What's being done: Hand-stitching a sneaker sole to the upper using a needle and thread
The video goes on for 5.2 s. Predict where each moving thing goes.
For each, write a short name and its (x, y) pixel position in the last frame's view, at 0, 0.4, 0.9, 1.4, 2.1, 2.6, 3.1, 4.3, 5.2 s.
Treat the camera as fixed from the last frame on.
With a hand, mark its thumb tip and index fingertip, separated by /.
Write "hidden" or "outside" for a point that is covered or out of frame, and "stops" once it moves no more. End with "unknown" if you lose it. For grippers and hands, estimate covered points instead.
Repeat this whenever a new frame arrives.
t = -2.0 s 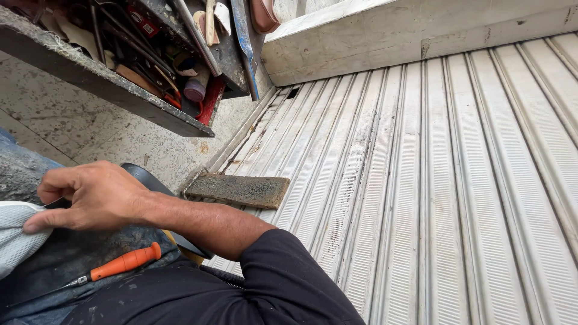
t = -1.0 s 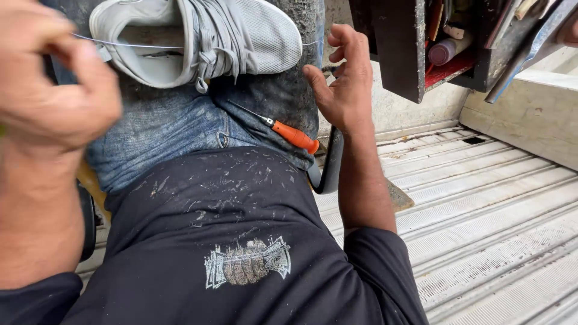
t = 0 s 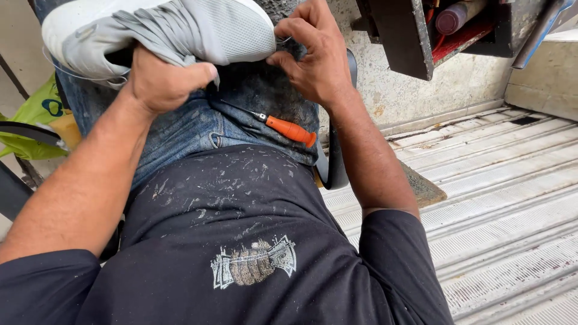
grey sneaker with white sole: (167, 32) (174, 19) (181, 16) (177, 14) (181, 14) (180, 16) (181, 21) (168, 22) (166, 23)
stitching awl with orange handle: (278, 125) (278, 125) (287, 131) (319, 93) (318, 93) (321, 83) (312, 69) (280, 49) (344, 122)
thin white thread: (284, 40) (296, 35) (289, 36) stops
left hand: (215, 66)/(215, 43) (234, 55)/(243, 29) (237, 49)/(247, 20) (235, 50)/(245, 22) (234, 50)/(245, 20) (232, 52)/(248, 22) (232, 55)/(246, 26) (235, 53)/(250, 29) (237, 52)/(249, 30)
right hand: (272, 58)/(276, 36) (270, 72)/(275, 41) (288, 140)/(288, 122) (317, 101)/(315, 79) (316, 102)/(313, 79) (326, 94)/(316, 74) (326, 82)/(311, 64) (312, 81)/(289, 42) (292, 72)/(263, 39)

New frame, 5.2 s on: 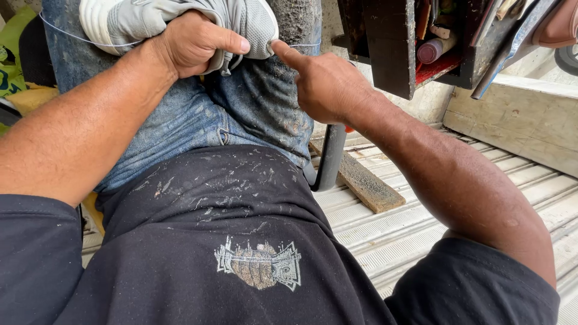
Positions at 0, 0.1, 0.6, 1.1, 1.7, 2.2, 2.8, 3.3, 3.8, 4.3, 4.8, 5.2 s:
grey sneaker with white sole: (185, 7) (183, 3) (181, 2) (174, 5) outside (195, 24) (151, 24) (154, 22) (155, 11) (200, 31) (202, 40) (177, 11)
stitching awl with orange handle: (347, 128) (347, 126) (293, 51) (329, 56) (370, 61) (296, 21) (307, 45) (307, 45) (307, 45) (315, 39) (372, 67) (353, 87)
thin white thread: (305, 45) (305, 45) (305, 45) (305, 45) (61, 29) (96, 20) (136, 18) (109, 0) (55, 67) stops
left hand: (250, 49)/(264, 30) (250, 50)/(265, 31) (244, 54)/(268, 35) (238, 38)/(259, 30) (237, 2)/(257, 21) outside/(219, 1) (85, 52)/(72, 36) (54, 26)/(106, 35) (227, 55)/(181, 85) outside/(249, 2) (226, 17)/(257, 16) (234, 32)/(258, 29)
right hand: (302, 77)/(275, 40) (298, 74)/(273, 39) (293, 70)/(295, 49) (296, 54)/(291, 54) (296, 27)/(301, 39) (289, 26)/(303, 14) (214, 24)/(217, 16) (216, 33)/(222, 27) (197, 37)/(213, 33) (301, 37)/(300, 30) (288, 38)/(306, 43) (292, 39)/(297, 41)

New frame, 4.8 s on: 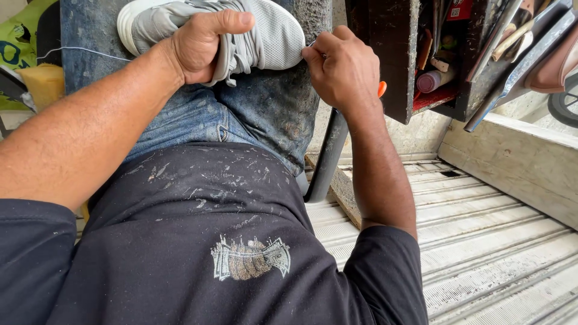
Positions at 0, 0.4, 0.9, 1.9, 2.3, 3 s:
grey sneaker with white sole: (226, 42) (208, 12) (220, 12) (217, 24) stops
stitching awl with orange handle: (380, 88) (361, 104) (388, 98) (273, 131) stops
thin white thread: (90, 51) (86, 51) (327, 57) (329, 50) (325, 54) (354, 45)
left hand: (252, 23)/(280, 27) (257, 38)/(279, 39) (260, 38)/(263, 36) (222, 60)/(213, 28) (239, 46)/(208, 16) (237, 39)/(205, 31)
right hand: (304, 51)/(321, 58) (309, 53)/(313, 56) (309, 49)/(343, 65) (307, 84)/(320, 80) (348, 59)/(361, 60) (355, 62)/(387, 35)

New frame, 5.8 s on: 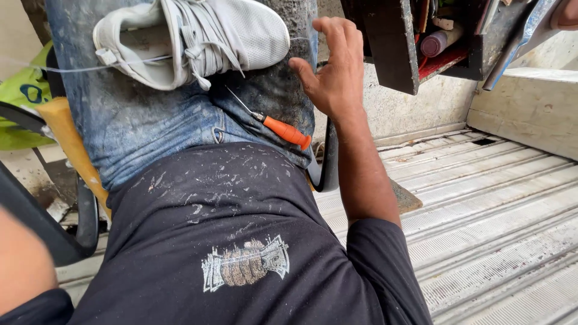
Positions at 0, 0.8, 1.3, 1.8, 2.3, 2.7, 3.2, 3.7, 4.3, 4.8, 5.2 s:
grey sneaker with white sole: (190, 41) (205, 46) (189, 12) (209, 16) (197, 8) (198, 11) stops
stitching awl with orange handle: (274, 125) (274, 125) (274, 125) (274, 131) (307, 99) (303, 97) (303, 96) (312, 83) (297, 60) (312, 85) (311, 85)
right hand: (289, 61)/(313, 30) (273, 63)/(287, 31) (260, 48)/(279, 17) (278, 147)/(283, 127) (310, 106)/(309, 86) (306, 102)/(305, 85) (306, 102)/(304, 83) (316, 90)/(309, 71) (307, 81)/(306, 61) (317, 94)/(308, 66) (314, 95)/(307, 69)

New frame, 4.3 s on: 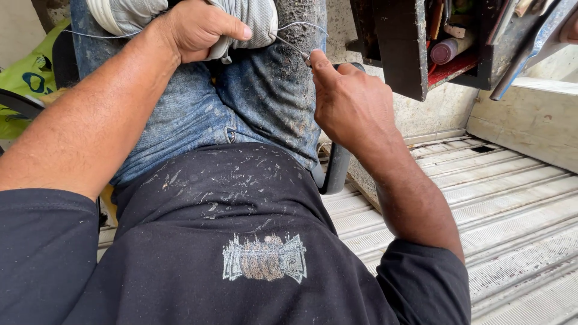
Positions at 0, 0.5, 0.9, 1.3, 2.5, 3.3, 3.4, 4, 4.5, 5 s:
grey sneaker with white sole: (212, 5) (207, 3) (211, 1) (209, 2) (207, 3) outside outside outside (199, 7) (198, 7)
stitching awl with orange handle: (306, 57) (320, 83) (319, 83) (320, 81) hidden hidden (338, 114) (276, 35) (376, 54) (373, 58)
thin white thread: (302, 23) (302, 23) (302, 23) (302, 23) (302, 23) (302, 23) (302, 23) (302, 23) (84, 37) (86, 37)
left hand: (250, 37)/(260, 26) (245, 34)/(260, 21) (245, 35)/(259, 19) (245, 37)/(261, 17) (251, 36)/(261, 21) (248, 42)/(263, 20) (248, 42)/(261, 22) (241, 27)/(263, 18) outside/(274, 1) outside/(274, 4)
right hand: (316, 79)/(316, 58) (325, 92)/(318, 64) (322, 94)/(316, 67) (323, 90)/(316, 63) (315, 69)/(280, 31) (302, 58)/(274, 29) (299, 56)/(273, 29) (280, 47)/(282, 36) (298, 24)/(301, 28) (295, 29)/(300, 31)

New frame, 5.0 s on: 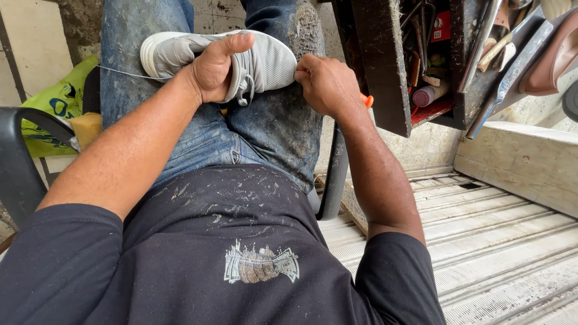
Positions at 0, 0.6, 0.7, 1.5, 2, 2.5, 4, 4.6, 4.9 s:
grey sneaker with white sole: (226, 56) (220, 61) (220, 61) (220, 61) (239, 67) (224, 54) (242, 74) (228, 62) (229, 64)
stitching awl with orange handle: (365, 100) (363, 105) (363, 108) (363, 107) (371, 107) (368, 113) hidden (284, 155) (284, 155)
thin white thread: (126, 73) (207, 74) (195, 68) (115, 88) (115, 88) (115, 88) (319, 93) (331, 90) (328, 92)
left hand: (251, 38)/(284, 55) (190, 93)/(199, 54) (169, 62)/(165, 32) (243, 83)/(208, 77) (261, 43)/(268, 56) (271, 67)/(286, 76) (254, 62)/(257, 46) (241, 83)/(211, 48) (240, 78)/(215, 38)
right hand: (299, 74)/(303, 75) (301, 73)/(306, 76) (299, 74)/(307, 76) (302, 75)/(309, 81) (305, 83)/(309, 87) (302, 83)/(311, 88) (330, 101)/(332, 116) (304, 107)/(313, 106) (355, 98)/(366, 103)

